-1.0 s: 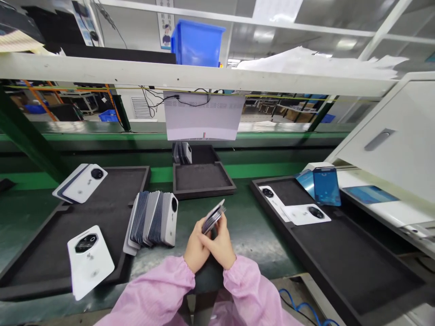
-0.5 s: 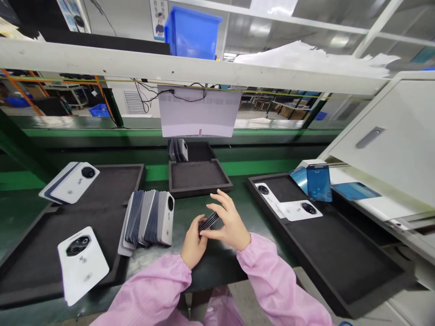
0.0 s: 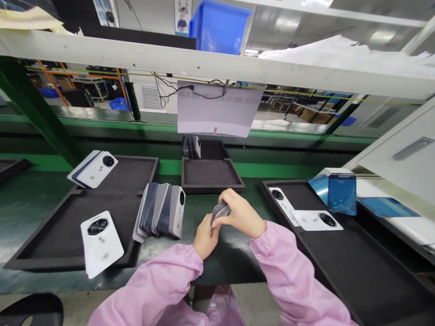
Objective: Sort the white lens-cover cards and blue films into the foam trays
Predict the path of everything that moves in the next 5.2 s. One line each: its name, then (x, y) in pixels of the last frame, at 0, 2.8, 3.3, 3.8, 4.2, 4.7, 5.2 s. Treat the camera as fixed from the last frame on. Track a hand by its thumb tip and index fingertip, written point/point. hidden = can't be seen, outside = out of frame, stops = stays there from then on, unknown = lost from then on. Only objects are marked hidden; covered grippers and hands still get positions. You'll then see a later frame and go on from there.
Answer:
blue film-backed card: (387, 206) hidden (351, 169) (358, 168) (251, 214) (252, 217) (246, 214)
bunch of blue film-backed cards: (338, 193) (338, 193) (357, 158) (319, 168) (232, 213) (236, 218) (235, 218)
few white lens-cover cards: (317, 220) (317, 220) (317, 220) (317, 220) (317, 220) (312, 209) (310, 206)

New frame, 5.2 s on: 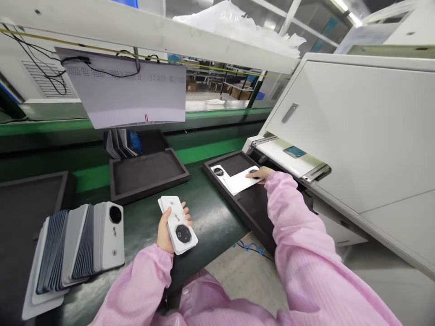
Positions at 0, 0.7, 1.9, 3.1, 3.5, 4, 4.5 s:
few white lens-cover cards: (243, 179) (180, 208) (237, 163) (230, 186) stops
stack of white lens-cover cards: hidden outside outside outside outside outside (111, 288)
right hand: (252, 160)/(252, 161) (190, 198)/(192, 195) (240, 160)/(242, 148) (212, 177)/(220, 175) (144, 254)/(143, 233) (126, 265)/(133, 246) (111, 299)/(110, 270)

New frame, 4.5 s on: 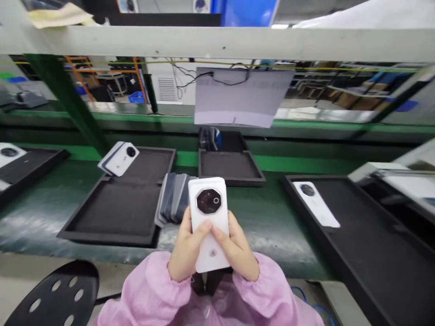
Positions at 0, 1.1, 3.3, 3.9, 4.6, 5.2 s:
stack of white lens-cover cards: (209, 224) (231, 203) (225, 201) (224, 197) (225, 204) (221, 199)
left hand: (209, 221)/(205, 207) (231, 210)/(241, 208) (215, 201)/(240, 212) (228, 210)/(229, 204) (231, 211)/(237, 214) (226, 204)/(230, 207)
right hand: (219, 227)/(214, 211) (240, 178)/(241, 176) (232, 185)/(230, 172) (243, 184)/(248, 169) (245, 171)/(240, 161) (241, 197)/(239, 176)

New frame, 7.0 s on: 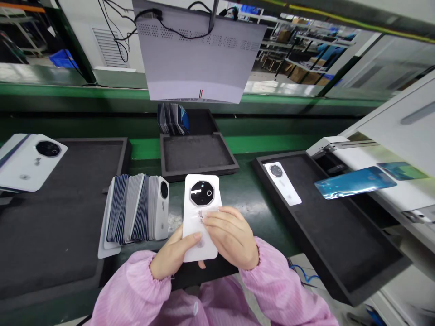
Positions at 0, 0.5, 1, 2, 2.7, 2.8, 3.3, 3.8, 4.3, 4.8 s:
stack of white lens-cover cards: (201, 217) (203, 219) (189, 209) (206, 216) (198, 216) (197, 216) (198, 215) (224, 207) (213, 221) (223, 221)
left hand: (202, 232)/(204, 223) (198, 227)/(208, 221) (193, 221)/(202, 213) (205, 228)/(213, 222) (200, 225)/(203, 222) (200, 226)/(203, 223) (199, 227)/(202, 224) (206, 227)/(208, 213) (213, 251)/(203, 218) (209, 245)/(214, 229)
right hand: (212, 232)/(203, 232) (216, 217)/(207, 216) (264, 170)/(262, 168) (212, 190)/(214, 188) (206, 231)/(200, 228) (206, 232)/(202, 229) (208, 230)/(204, 227) (226, 189)/(225, 185) (212, 211)/(210, 194) (225, 223)/(227, 212)

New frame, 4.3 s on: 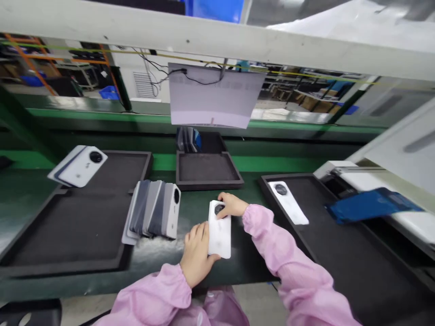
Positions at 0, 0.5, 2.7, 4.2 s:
stack of white lens-cover cards: (220, 229) (228, 228) (173, 210) (177, 207)
left hand: (217, 256)/(210, 224) (214, 245)/(219, 232) (147, 233)/(127, 213) (161, 236)/(152, 219)
right hand: (219, 219)/(219, 204) (229, 229)/(232, 220) (184, 232)/(189, 210) (177, 225)/(184, 199)

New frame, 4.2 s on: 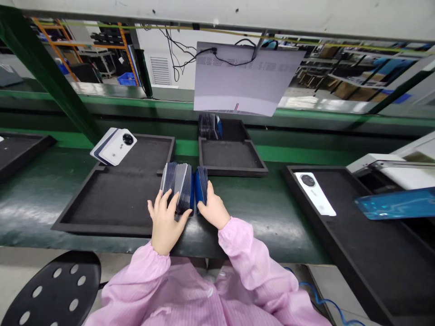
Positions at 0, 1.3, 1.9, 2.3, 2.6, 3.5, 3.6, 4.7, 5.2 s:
stack of white lens-cover cards: (201, 186) (155, 262) (160, 264) (172, 260) (166, 244) (162, 239) (162, 239) hidden (170, 239)
thick fanned stack of cards: (179, 186) (180, 191) (190, 191) (182, 191) (180, 189) (184, 191) (184, 191) (193, 195) (222, 205)
left hand: (189, 209)/(180, 193) (157, 257)/(162, 229) (165, 256)/(171, 233) (178, 248)/(182, 226) (173, 234)/(176, 213) (171, 231)/(173, 211) (170, 230)/(173, 210) unknown
right hand: (202, 202)/(207, 180) (182, 185)/(193, 173) (194, 187)/(198, 176) (183, 189)/(193, 171) (180, 190)/(185, 178) unknown

